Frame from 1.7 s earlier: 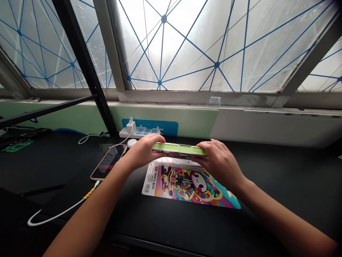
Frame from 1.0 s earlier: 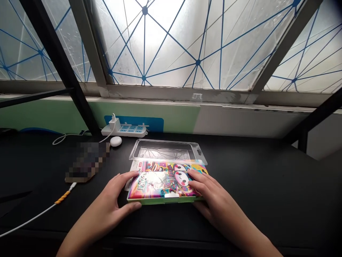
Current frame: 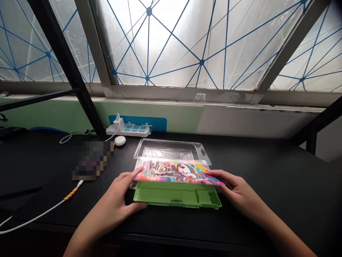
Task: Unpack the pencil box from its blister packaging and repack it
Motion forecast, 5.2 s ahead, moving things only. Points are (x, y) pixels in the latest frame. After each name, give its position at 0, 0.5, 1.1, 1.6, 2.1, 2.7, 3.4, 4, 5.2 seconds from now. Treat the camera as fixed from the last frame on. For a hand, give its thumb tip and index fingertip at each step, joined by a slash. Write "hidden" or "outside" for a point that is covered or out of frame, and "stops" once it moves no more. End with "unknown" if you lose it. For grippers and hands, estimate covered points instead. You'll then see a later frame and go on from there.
colorful green pencil box: (177, 188) (179, 185) (178, 189) (167, 184) (169, 179) (175, 184) (173, 181) (171, 147) (170, 149)
clear plastic blister tray: (172, 151) (172, 151) (172, 151) (172, 151) (172, 151) (172, 151) (172, 151) (172, 151) (170, 144)
left hand: (141, 199)/(140, 166) (143, 198)/(143, 171) (140, 189)/(142, 170) (141, 195)/(135, 160) (144, 193)/(145, 169) (142, 192)/(137, 165) (145, 195)/(138, 162) (155, 151)/(149, 137) (152, 157)/(151, 142)
right hand: (212, 180)/(204, 174) (212, 200)/(205, 174) (206, 181)/(212, 188) (166, 176)/(169, 173) (168, 164)/(170, 165) (210, 206)/(205, 171) (209, 194)/(205, 174) (194, 153)/(192, 143) (183, 187)/(184, 184)

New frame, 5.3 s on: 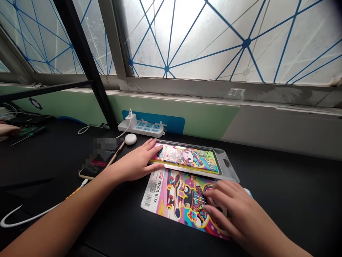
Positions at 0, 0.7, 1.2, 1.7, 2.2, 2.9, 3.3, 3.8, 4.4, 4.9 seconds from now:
colorful green pencil box: (185, 158) (184, 154) (179, 167) (175, 172) (174, 174) (181, 180) (206, 191) (178, 184) (189, 175) (198, 168)
clear plastic blister tray: (189, 161) (198, 161) (197, 186) (194, 179) (197, 179) (206, 187) hidden (165, 183) (196, 173) (213, 168)
printed cardboard backing card: (197, 203) (218, 243) (270, 200) (282, 202) (288, 205) (274, 210) (284, 210) (238, 206) (207, 200) (229, 193)
left hand: (162, 165)/(162, 147) (169, 164)/(171, 147) (175, 171)/(174, 162) (193, 186)/(199, 169) (190, 191)/(195, 171) (205, 196)/(206, 167) (180, 151)/(181, 138) (151, 138)/(167, 135) (164, 162)/(168, 144) (169, 158)/(173, 146)
right hand: (205, 205)/(204, 201) (208, 199)/(217, 201) (247, 170)/(255, 182) (226, 170)/(231, 178) (238, 176)/(255, 186) (219, 173)/(226, 184) (238, 182)/(241, 185) (209, 186)/(210, 173) (213, 177)/(212, 166) (220, 182)/(227, 184)

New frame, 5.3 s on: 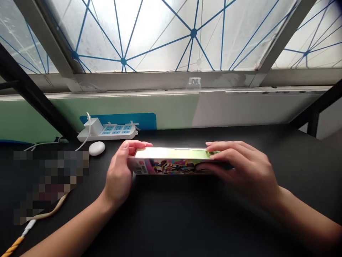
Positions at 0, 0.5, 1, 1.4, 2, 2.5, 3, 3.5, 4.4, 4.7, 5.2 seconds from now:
colorful green pencil box: (175, 153) (175, 164) (176, 161) (178, 161) (174, 161) hidden hidden hidden (166, 164) (159, 160) (157, 158)
clear plastic blister tray: (175, 154) (177, 168) (178, 165) (181, 162) (175, 163) hidden hidden hidden (165, 167) (161, 163) (159, 161)
printed cardboard backing card: (176, 166) (178, 180) (180, 176) (182, 164) (176, 156) (179, 165) (182, 164) (202, 165) (223, 163) (225, 162) (223, 159)
left hand: (128, 143)/(144, 145) (160, 178)/(161, 153) (160, 177)/(165, 152) (161, 172)/(170, 153) (158, 167)/(157, 152) (169, 189)/(162, 169) (169, 181)/(160, 149) (169, 182)/(160, 150) (166, 178)/(159, 151) (152, 164)/(146, 153) (153, 163)/(152, 151)
right hand: (205, 162)/(215, 164) (187, 183)/(192, 185) (194, 162)/(193, 145) (192, 161)/(198, 146) (201, 164)/(198, 156) (190, 179)/(181, 167) (196, 192)/(181, 166) (193, 190)/(180, 162) (197, 182)/(188, 160) (199, 176)/(192, 155) (200, 166)/(184, 153)

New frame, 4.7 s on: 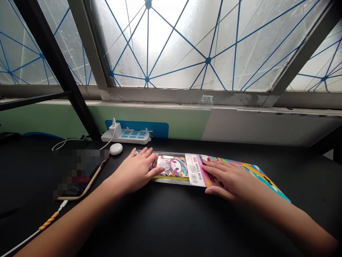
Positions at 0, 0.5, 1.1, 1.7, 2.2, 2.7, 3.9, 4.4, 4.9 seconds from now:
colorful green pencil box: (169, 166) (167, 164) (175, 164) (175, 164) (175, 164) (175, 164) (175, 165) (177, 184) (174, 208)
clear plastic blister tray: (172, 168) (170, 166) (176, 163) stops
printed cardboard backing card: (234, 176) (232, 173) (224, 157) (182, 203) (178, 184) stops
left hand: (164, 168)/(158, 158) (165, 168)/(164, 157) (158, 159)/(157, 151) (168, 170)/(167, 155) (166, 166)/(166, 156) (167, 167)/(167, 158) (159, 166)/(161, 150) (139, 187)/(148, 178) (143, 228)/(141, 188)
right hand: (207, 187)/(201, 166) (208, 177)/(194, 163) (239, 170)/(214, 151) (151, 224)/(144, 197) (150, 229)/(146, 201) (148, 229)/(147, 204) (185, 170)/(190, 157) (219, 192)/(211, 178) (217, 217)/(203, 207)

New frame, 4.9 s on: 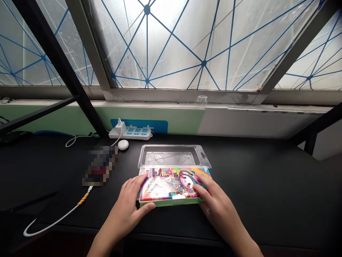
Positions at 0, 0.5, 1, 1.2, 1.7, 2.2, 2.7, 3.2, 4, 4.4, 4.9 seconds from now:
colorful green pencil box: (173, 188) (176, 186) (180, 189) (180, 188) (184, 187) (179, 187) (177, 185) (179, 189) (179, 184) (180, 186) (174, 152)
left hand: (152, 201)/(148, 175) (150, 198)/(144, 167) (151, 199)/(148, 173) (153, 196)/(148, 174) (149, 188)/(150, 187) (153, 197)/(147, 170) (153, 197)/(145, 166) (150, 196)/(150, 175) (134, 193)/(145, 172) (155, 201)/(143, 171) (156, 159)/(150, 142)
right hand: (202, 193)/(193, 186) (200, 186)/(197, 176) (211, 195)/(210, 174) (203, 199)/(202, 178) (208, 184)/(210, 170) (183, 185)/(181, 175) (176, 173)/(176, 173) (217, 227)/(207, 213) (216, 198)/(213, 184) (216, 203)/(214, 185) (199, 160)/(197, 148)

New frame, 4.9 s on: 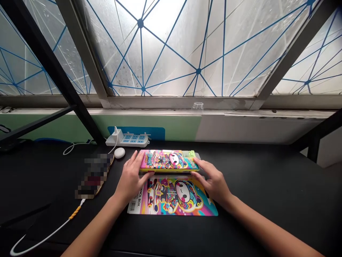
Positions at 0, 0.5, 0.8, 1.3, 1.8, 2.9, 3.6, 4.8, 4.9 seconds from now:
colorful green pencil box: (169, 161) (168, 164) (168, 163) (161, 161) (160, 160) (158, 170) stops
clear plastic blister tray: (172, 169) (172, 169) (172, 169) (163, 162) (162, 162) (159, 171) stops
printed cardboard backing card: (172, 195) (172, 195) (173, 192) (180, 202) (185, 205) (210, 183) (219, 182) stops
left hand: (151, 169)/(144, 151) (150, 169)/(148, 157) (178, 173)/(175, 154) (169, 167)/(168, 154) (168, 165)/(167, 155) (170, 170)/(171, 158) stops
right hand: (195, 171)/(193, 157) (193, 176)/(188, 164) (186, 207)/(180, 195) (186, 203)/(185, 191) (191, 191)/(197, 187) (204, 166)/(206, 168) (211, 164)/(218, 167) stops

